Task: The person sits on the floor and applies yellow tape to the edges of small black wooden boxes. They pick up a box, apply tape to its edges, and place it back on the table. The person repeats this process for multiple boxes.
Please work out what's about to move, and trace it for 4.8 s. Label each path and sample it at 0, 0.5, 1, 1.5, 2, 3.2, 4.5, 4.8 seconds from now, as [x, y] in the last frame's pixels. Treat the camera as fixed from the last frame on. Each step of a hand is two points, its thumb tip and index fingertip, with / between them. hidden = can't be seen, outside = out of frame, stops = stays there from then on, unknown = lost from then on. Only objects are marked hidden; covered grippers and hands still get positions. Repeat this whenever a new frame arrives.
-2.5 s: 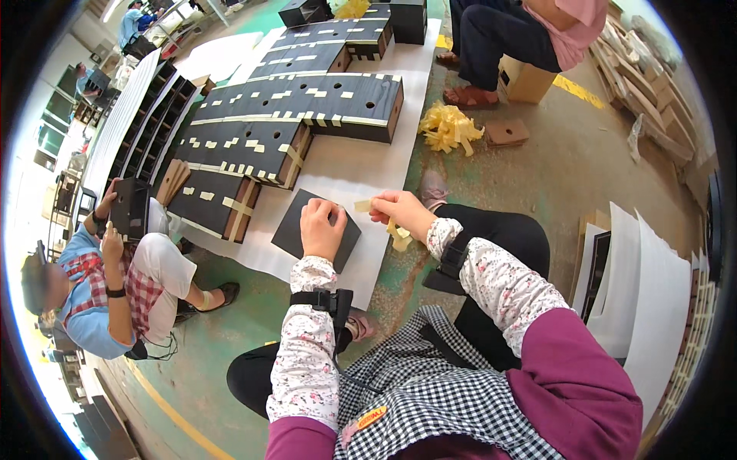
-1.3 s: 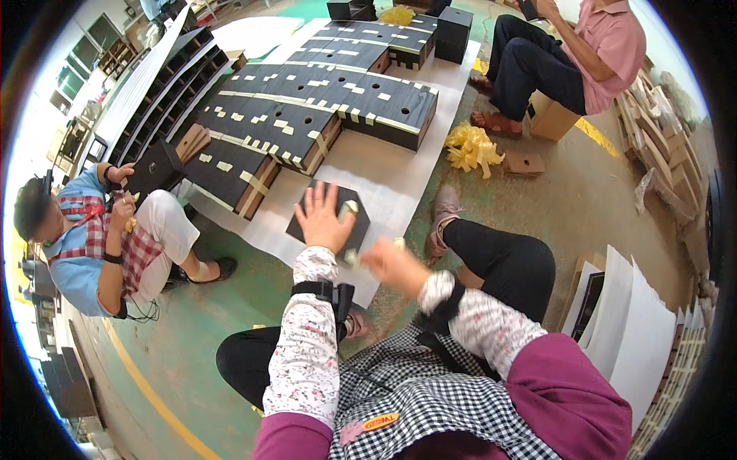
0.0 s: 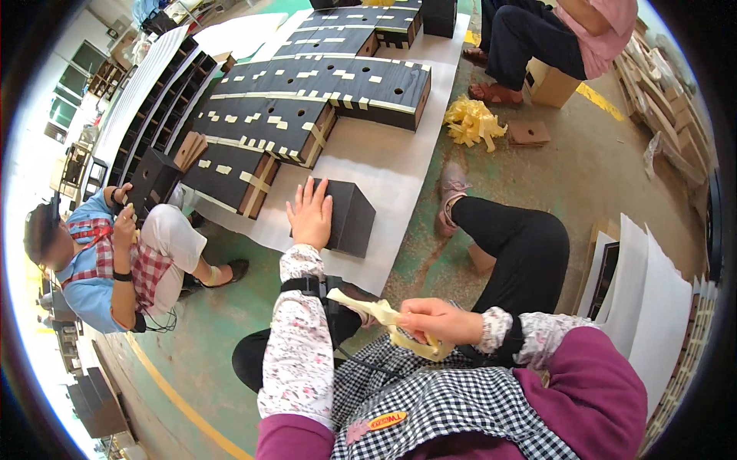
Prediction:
small black wooden box: hidden [336, 219] [329, 220] [368, 224] [351, 210] [348, 236] stops
bunch of yellow tape strips: [403, 325] [413, 185] [410, 214] [424, 180] [416, 203] [405, 207] [439, 249] [422, 232]
right hand: [401, 323]/[405, 334] [413, 187]/[406, 188] [410, 201]/[404, 199] [437, 176]/[424, 162] [408, 201]/[401, 188] [401, 209]/[401, 201] [426, 269]/[423, 265] [417, 222]/[415, 222]

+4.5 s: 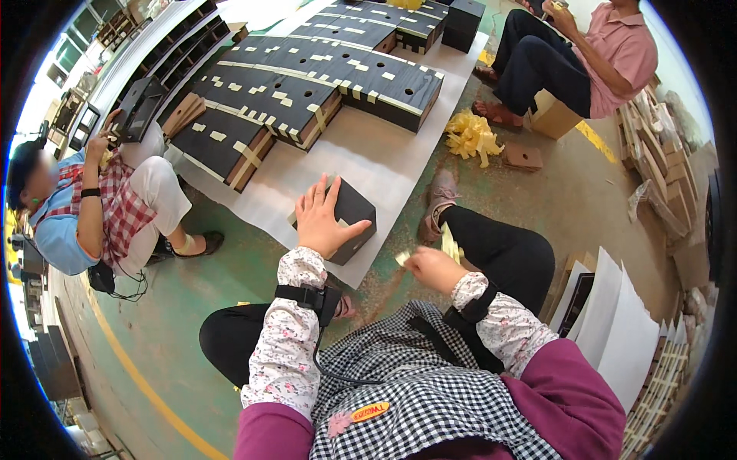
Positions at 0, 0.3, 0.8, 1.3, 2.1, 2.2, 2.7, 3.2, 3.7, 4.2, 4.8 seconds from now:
bunch of yellow tape strips: [426, 251] [414, 230] [397, 215] [344, 228] [402, 254] [401, 242] [327, 204] [399, 261] [380, 235] [332, 237] [402, 234]
left hand: [364, 225]/[339, 180] [348, 241]/[337, 220] [349, 245]/[337, 222] unknown
right hand: [410, 268]/[408, 263] [412, 219]/[408, 219] [388, 206]/[387, 197] [359, 251]/[358, 246] [398, 229]/[393, 229] [401, 221]/[394, 218] [343, 225]/[342, 216] [389, 250]/[392, 243] [378, 225]/[379, 222] [340, 263]/[342, 259] [392, 240]/[395, 237]

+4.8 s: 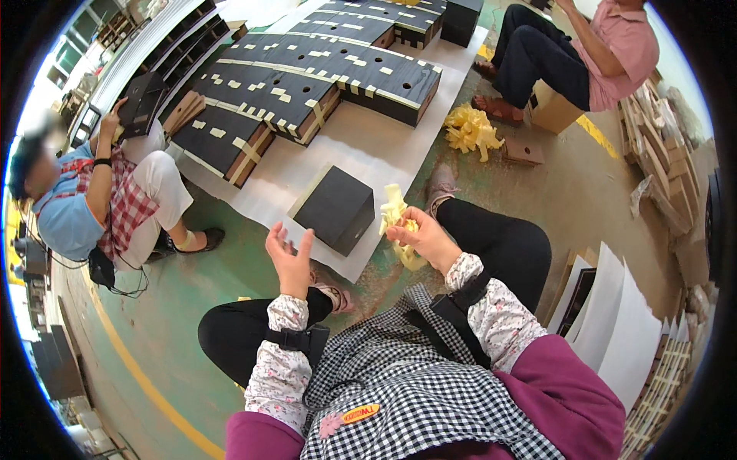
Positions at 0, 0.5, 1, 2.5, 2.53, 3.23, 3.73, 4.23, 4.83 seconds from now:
small black wooden box: [334, 209] [329, 215] [337, 211] [316, 208] [316, 208] [310, 208] [311, 207] [311, 210] [314, 213]
bunch of yellow tape strips: [400, 224] [397, 230] [396, 229] [392, 252] [392, 250] [406, 193] [403, 183] [376, 214] [372, 239]
left hand: [309, 233]/[282, 223] [290, 210]/[302, 208] [348, 182]/[328, 161] [343, 208]/[338, 198] [344, 207]/[338, 198] [335, 218]/[322, 178] [338, 215]/[325, 176] [342, 219]/[330, 179] [329, 186]/[324, 175]
right hand: [389, 230]/[393, 227] [393, 222]/[380, 210] [389, 213]/[377, 218] [379, 231]/[372, 231] [379, 230]/[372, 228] [356, 225]/[355, 221] [352, 206]/[348, 197] [358, 221]/[359, 218] [339, 196]/[341, 214]

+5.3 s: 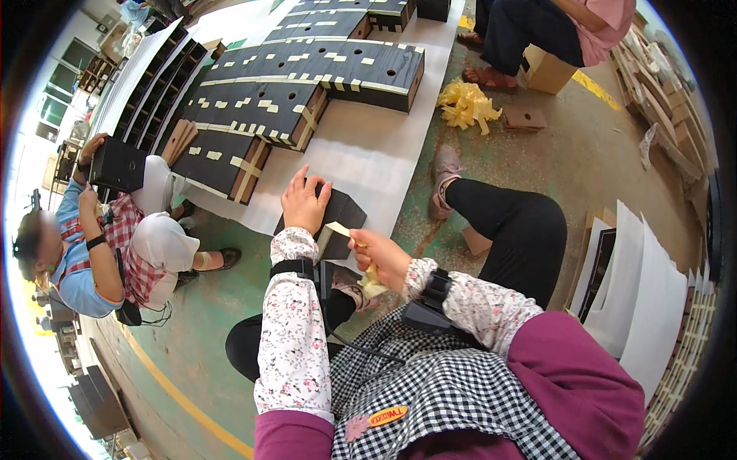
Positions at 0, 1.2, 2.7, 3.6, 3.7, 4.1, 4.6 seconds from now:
small black wooden box: [326, 223] [307, 226] [253, 224] [655, 249] [651, 260] [613, 331] [599, 353]
bunch of yellow tape strips: [366, 269] [344, 243] hidden hidden hidden hidden hidden
left hand: [330, 185]/[321, 183] [324, 228]/[347, 220] [192, 287]/[211, 269] [312, 156]/[319, 151] [309, 156]/[316, 150] [350, 133]/[363, 124] [386, 117]/[388, 114]
right hand: [353, 230]/[354, 245] [320, 214]/[294, 179] [301, 271]/[300, 245] [621, 236]/[617, 224] [623, 246]/[620, 236] [601, 308]/[599, 307] [592, 335]/[589, 332]

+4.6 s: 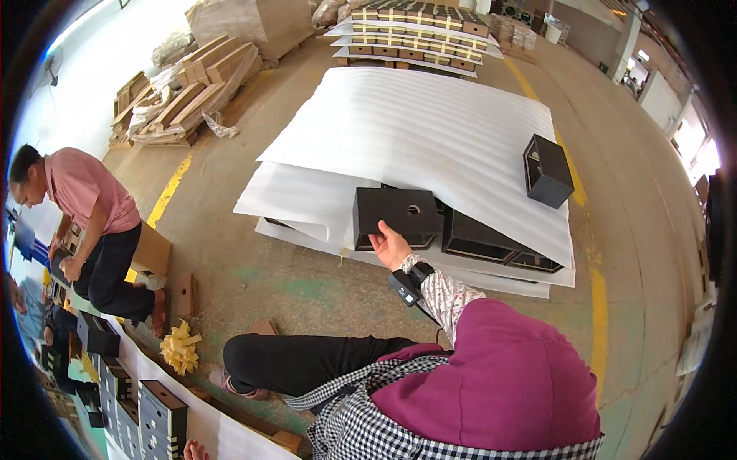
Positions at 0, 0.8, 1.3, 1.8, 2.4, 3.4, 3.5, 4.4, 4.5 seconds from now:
small black wooden box: [395, 219] [415, 220] [393, 227] hidden hidden hidden hidden hidden hidden
left hand: [193, 449]/[191, 441] [194, 455]/[192, 447] outside/[201, 455] outside outside outside outside outside outside
right hand: [382, 222]/[381, 224] [396, 215]/[398, 215] [274, 257]/[272, 263] outside outside outside outside outside outside

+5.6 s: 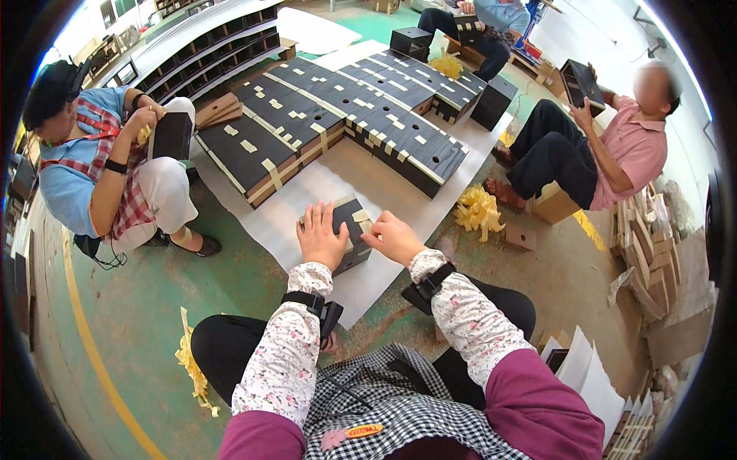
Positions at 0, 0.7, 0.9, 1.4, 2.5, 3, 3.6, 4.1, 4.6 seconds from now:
small black wooden box with tape and brown panel: [343, 235] [344, 234] [345, 232] [344, 235] [350, 236] [339, 253] [348, 257] [370, 232] hidden
single yellow tape strip: hidden hidden hidden hidden [380, 248] [384, 248] [397, 221] [380, 247] [395, 261]
left hand: [342, 226]/[330, 204] [342, 224]/[329, 202] [343, 226]/[330, 204] [340, 228]/[327, 205] [346, 260]/[343, 200] [306, 285]/[280, 203] [314, 275]/[365, 244] [369, 255]/[381, 227] unknown
right hand: [365, 238]/[375, 237] [356, 216]/[361, 212] [361, 206]/[366, 203] [407, 183]/[411, 182] [382, 227]/[387, 226] [402, 247]/[405, 251] [382, 233]/[375, 234] [370, 254]/[366, 250] [375, 260]/[376, 258]

